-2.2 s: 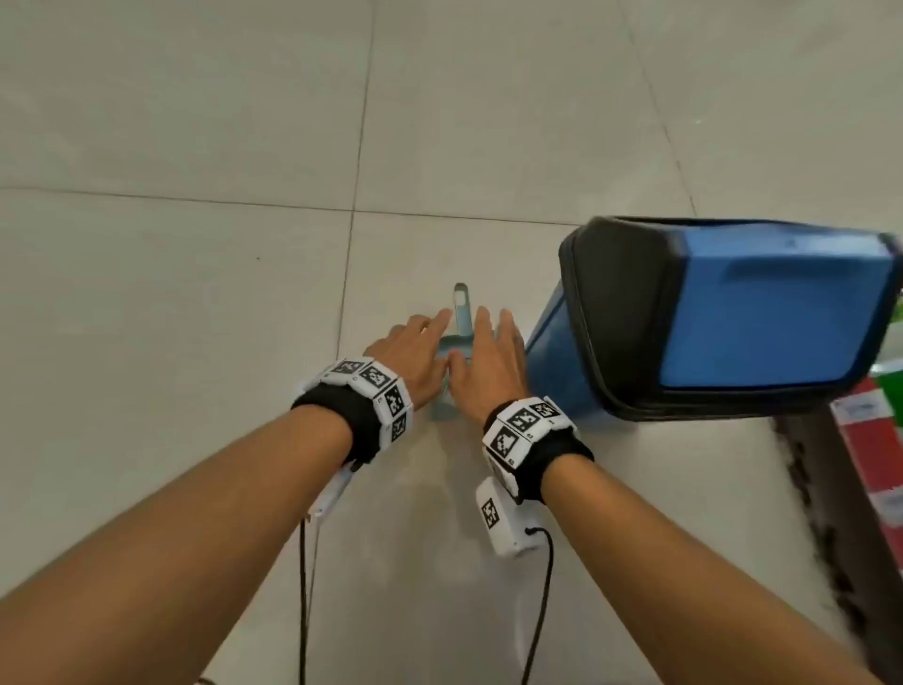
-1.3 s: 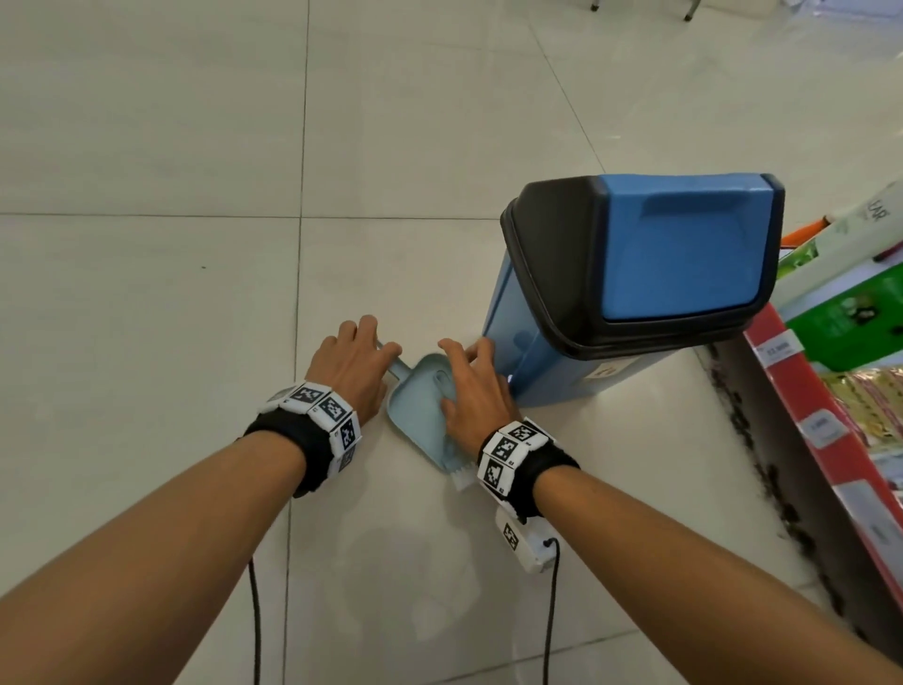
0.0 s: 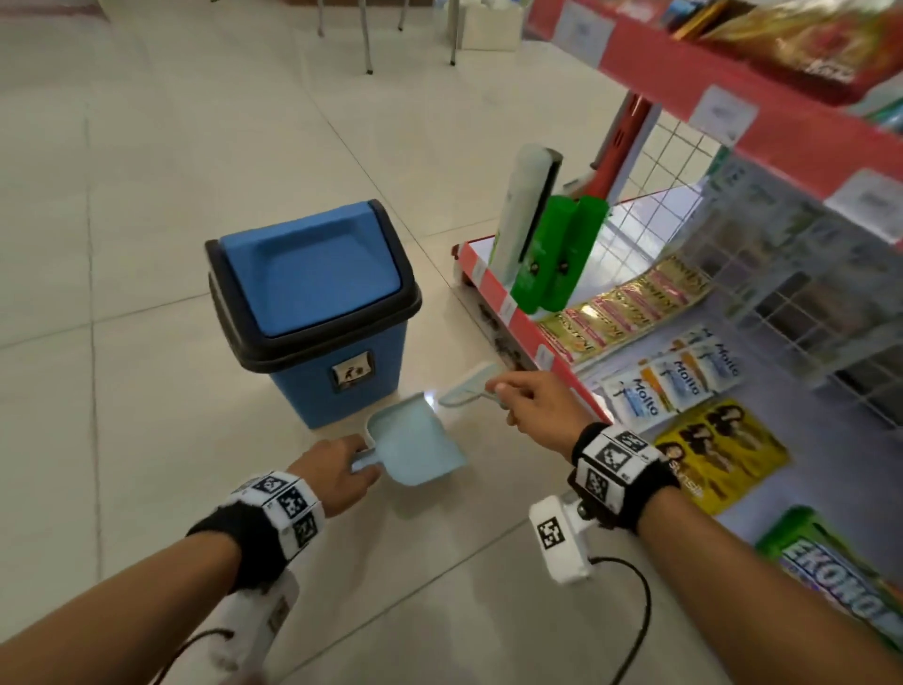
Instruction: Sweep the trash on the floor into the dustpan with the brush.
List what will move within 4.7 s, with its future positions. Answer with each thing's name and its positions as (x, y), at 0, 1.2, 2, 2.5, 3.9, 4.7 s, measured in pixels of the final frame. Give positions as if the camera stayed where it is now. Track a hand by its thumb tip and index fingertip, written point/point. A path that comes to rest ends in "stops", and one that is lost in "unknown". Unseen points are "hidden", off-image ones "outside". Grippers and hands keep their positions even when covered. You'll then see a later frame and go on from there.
light blue dustpan: (412, 441) (445, 393) (440, 404) (445, 406) (444, 400) (436, 402)
small light blue hand brush: (468, 386) (477, 319) (457, 299) (461, 316) (456, 314) hidden
left hand: (377, 464)/(367, 464) (424, 410)/(422, 407) (419, 422)/(419, 421) (422, 422)/(421, 424) (420, 418)/(419, 424) (414, 421)/(412, 428)
right hand: (500, 386)/(486, 387) (485, 335)/(483, 340) (473, 317)/(469, 295) (467, 331)/(465, 320) (470, 325)/(471, 325) (456, 308)/(452, 311)

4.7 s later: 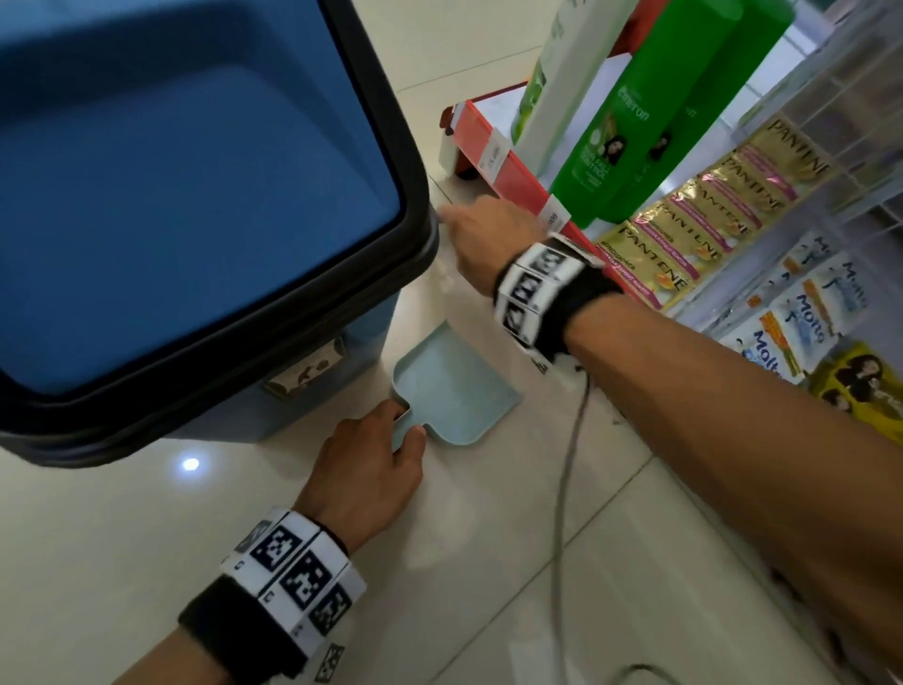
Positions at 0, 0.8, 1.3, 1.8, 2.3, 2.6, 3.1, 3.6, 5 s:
light blue dustpan: (451, 386) (463, 404) (471, 402) (467, 420) (459, 416) (466, 385) (454, 362) (470, 370) (453, 409)
small light blue hand brush: hidden (521, 278) (496, 267) (573, 387) (531, 365) (530, 330) (461, 197) (472, 236) (521, 318)
left hand: (421, 421)/(419, 432) (433, 434)/(424, 430) (440, 432)/(428, 428) (433, 447)/(423, 438) (430, 448)/(415, 434) (437, 416)/(421, 422) (429, 391)/(420, 412) (442, 395)/(436, 414) (432, 442)/(416, 461)
right hand: (464, 223)/(453, 227) (535, 308)/(535, 317) (522, 298)/(522, 292) (605, 401)/(584, 391) (560, 382)/(562, 381) (557, 338)/(569, 346) (474, 214)/(470, 225) (508, 229)/(503, 239) (557, 303)/(561, 312)

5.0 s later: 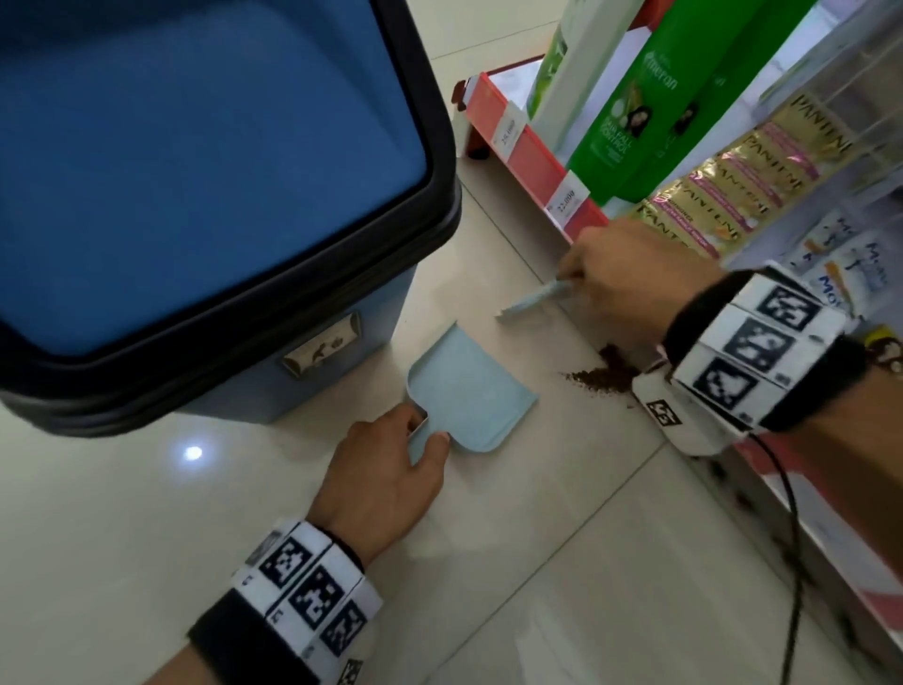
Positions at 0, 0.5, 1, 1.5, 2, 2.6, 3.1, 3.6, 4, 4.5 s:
light blue dustpan: (467, 390) (483, 397) (479, 412) (496, 425) (496, 429) (524, 449) (526, 477) (511, 482) (444, 442) (434, 453)
small light blue hand brush: (536, 298) (548, 294) (516, 270) (560, 313) (656, 435) (682, 439) (597, 394) (573, 344) (496, 313) (451, 326)
pile of brown granular debris: (604, 376) (604, 376) (604, 376) (604, 376) (659, 396) (632, 431) (682, 519) stops
left hand: (445, 423)/(429, 442) (452, 425)/(441, 439) (446, 443)/(438, 451) (462, 452)/(447, 470) (459, 463)/(438, 486) (484, 477)/(469, 498) (487, 506)/(459, 531) (475, 515)/(443, 544) (404, 481)/(394, 512) (395, 488)/(375, 513)
right hand: (574, 282)/(577, 292) (575, 300)/(578, 305) (560, 276)/(546, 277) (613, 331)/(588, 323) (707, 462)/(681, 445) (712, 483)/(706, 487) (646, 422)/(625, 404) (624, 364)/(594, 359) (543, 320)/(521, 315) (499, 315)/(486, 318)

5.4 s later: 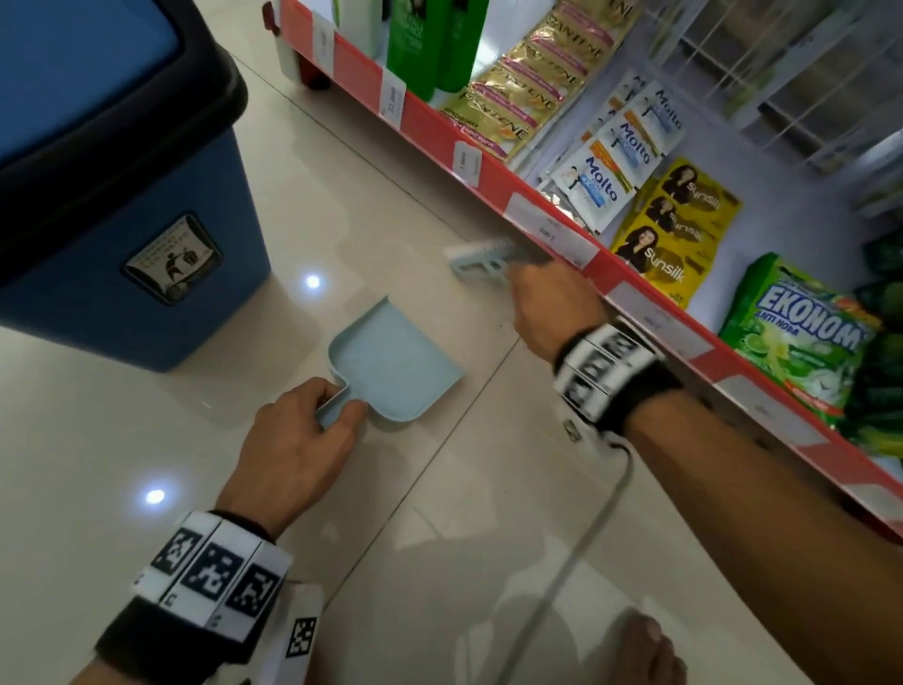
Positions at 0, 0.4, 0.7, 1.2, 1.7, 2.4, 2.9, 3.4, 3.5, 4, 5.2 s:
light blue dustpan: (392, 362) (415, 360) (412, 370) (414, 382) (464, 370) (529, 361) (501, 380) (543, 407) (543, 402) (533, 413) (600, 430)
small light blue hand brush: (484, 261) (493, 270) (505, 315) (478, 314) (572, 324) (630, 339) (576, 306) (638, 341) (629, 341) (606, 345) (712, 395)
pile of brown granular debris: (600, 366) (600, 366) (600, 366) (600, 366) (600, 366) (600, 366) (600, 366) (600, 366) (600, 366) (605, 387) (647, 409)
left hand: (362, 389)/(341, 425) (382, 388)/(359, 419) (377, 396)/(356, 426) (380, 405)/(355, 434) (429, 388)/(401, 414) (496, 379)/(470, 408) (472, 398)/(441, 431) (508, 423)/(470, 447) (508, 419)/(471, 443) (494, 434)/(465, 457) (557, 444)/(532, 466)
right hand: (519, 290)/(514, 283) (536, 270)/(521, 274) (557, 324)/(537, 320) (529, 319)/(507, 306) (627, 340)/(609, 330) (675, 361)/(660, 356) (619, 337)/(602, 323) (673, 376)/(665, 360) (663, 376)/(653, 365) (644, 381)/(631, 357) (733, 434)/(737, 407)

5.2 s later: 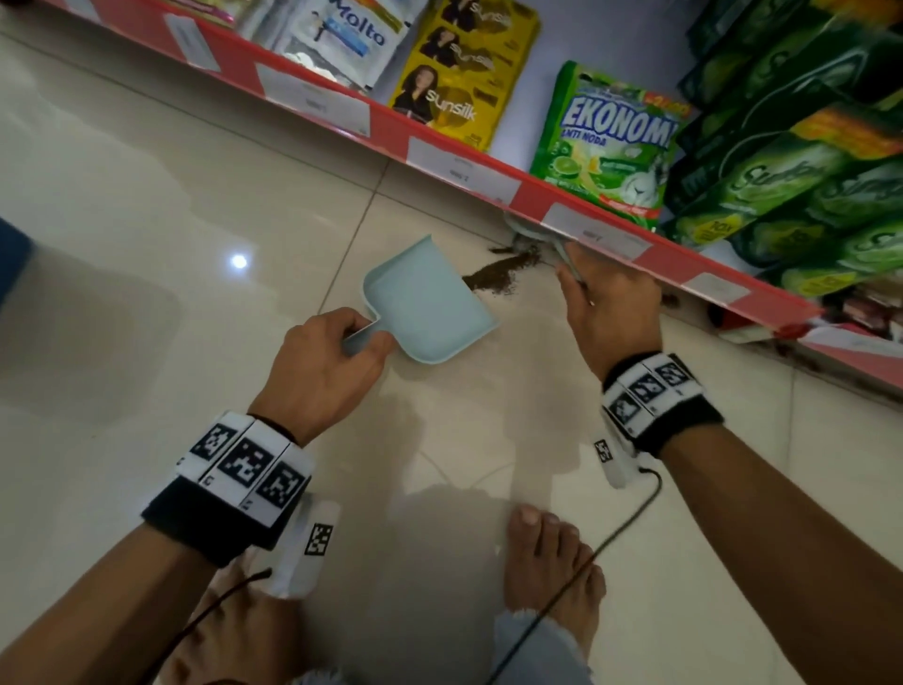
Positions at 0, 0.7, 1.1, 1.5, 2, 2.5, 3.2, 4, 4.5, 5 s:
light blue dustpan: (426, 302) (443, 316) (456, 329) (498, 341) (550, 344) (540, 341) (510, 324) (441, 303) (412, 311) (398, 313)
small light blue hand brush: (540, 234) (546, 247) (603, 268) (638, 285) (693, 308) (685, 309) (595, 305) (508, 275) (477, 247) (466, 218)
pile of brown granular debris: (499, 271) (498, 273) (504, 274) (504, 274) (504, 274) (504, 274) (538, 288) (491, 280) (473, 282) (463, 281)
left hand: (388, 329)/(365, 358) (404, 342)/(383, 365) (420, 352)/(399, 377) (462, 364)/(445, 380) (512, 366)/(498, 379) (506, 363)/(492, 373) (478, 351)/(462, 367) (408, 336)/(392, 358) (376, 343)/(362, 368) (362, 349)/(349, 378)
right hand: (564, 266)/(569, 239) (566, 271)/(566, 256) (624, 285)/(619, 276) (644, 292)/(638, 287) (703, 322)/(695, 309) (695, 327)/(692, 318) (608, 327)/(601, 324) (538, 318)/(527, 286) (516, 294)/(486, 267) (498, 255)/(479, 235)

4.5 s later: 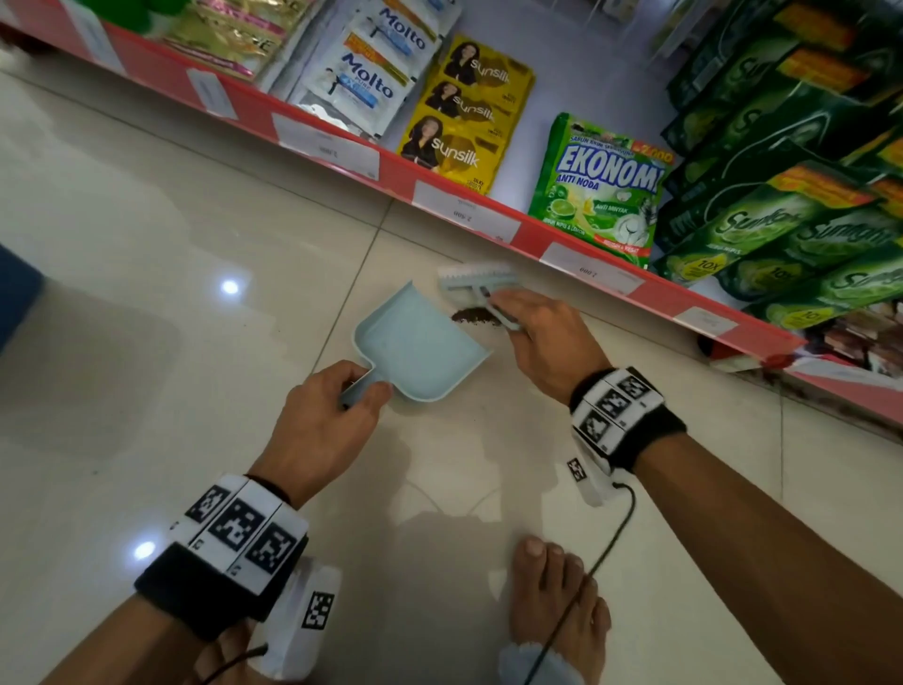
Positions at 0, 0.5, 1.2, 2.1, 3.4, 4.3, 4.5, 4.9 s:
light blue dustpan: (419, 345) (406, 347) (299, 324) (306, 337) (334, 379) (416, 359) (420, 360) (433, 371)
small light blue hand brush: (480, 282) (470, 256) (386, 260) (295, 197) (499, 316) (497, 281) (522, 295) (569, 299)
pile of brown granular debris: (476, 315) (466, 314) (466, 314) (466, 314) (548, 346) (529, 333) (534, 336) (547, 352)
left hand: (385, 376)/(369, 401) (371, 382)/(358, 410) (269, 366)/(267, 389) (272, 377)/(265, 407) (297, 419)/(286, 447) (378, 393)/(366, 417) (382, 396)/(370, 419) (392, 406)/(380, 425)
right hand: (518, 327)/(489, 301) (500, 290)/(482, 271) (428, 270)/(393, 258) (373, 192)/(321, 182) (589, 316)/(520, 315) (556, 307)/(517, 272) (568, 318)/(534, 303) (633, 336)/(593, 310)

